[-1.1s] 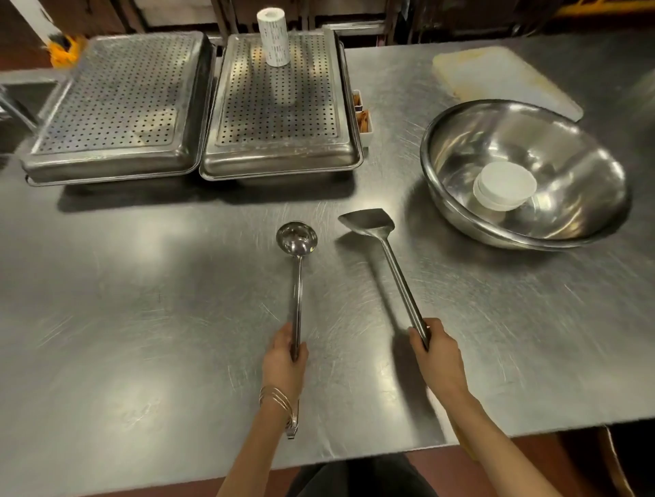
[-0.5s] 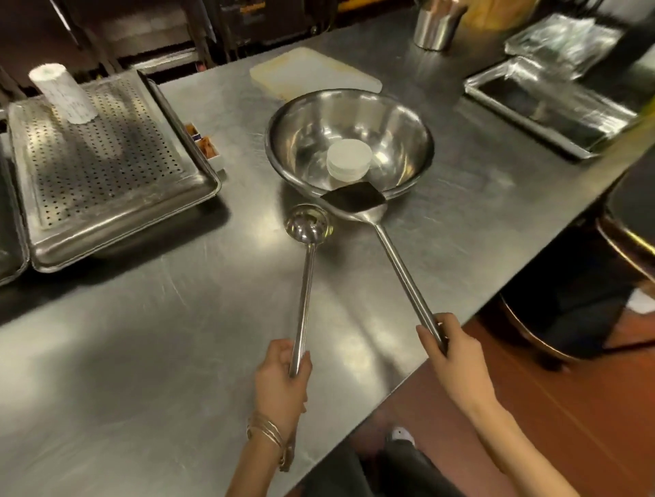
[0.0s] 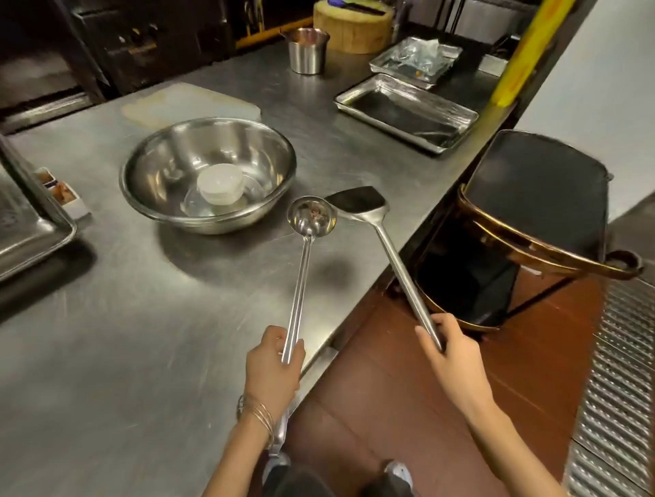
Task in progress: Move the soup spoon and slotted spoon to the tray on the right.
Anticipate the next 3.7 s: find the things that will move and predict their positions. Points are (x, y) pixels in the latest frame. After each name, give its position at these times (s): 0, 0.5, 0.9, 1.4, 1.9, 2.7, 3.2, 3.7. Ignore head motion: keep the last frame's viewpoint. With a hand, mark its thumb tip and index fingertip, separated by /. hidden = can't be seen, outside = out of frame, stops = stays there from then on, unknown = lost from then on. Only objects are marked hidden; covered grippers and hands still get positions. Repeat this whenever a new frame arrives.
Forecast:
steel soup ladle: (297, 307) (420, 266) (441, 202) (441, 146) (457, 107) (403, 96) (395, 112) (396, 116)
steel wok spatula: (396, 262) (526, 233) (530, 182) (514, 129) (509, 88) (428, 82) (412, 99) (412, 97)
left hand: (299, 340)/(293, 345) (427, 292)/(423, 298) (443, 223)/(444, 222) (442, 165)/(442, 164) (460, 121)/(461, 123) (412, 102)/(410, 108) (404, 118)/(401, 121) (409, 121)/(401, 126)
right hand: (416, 330)/(422, 324) (550, 290)/(553, 285) (548, 226)/(549, 223) (529, 164)/(530, 165) (525, 114)/(525, 115) (441, 93)/(443, 96) (422, 106)/(425, 109) (419, 105)/(421, 108)

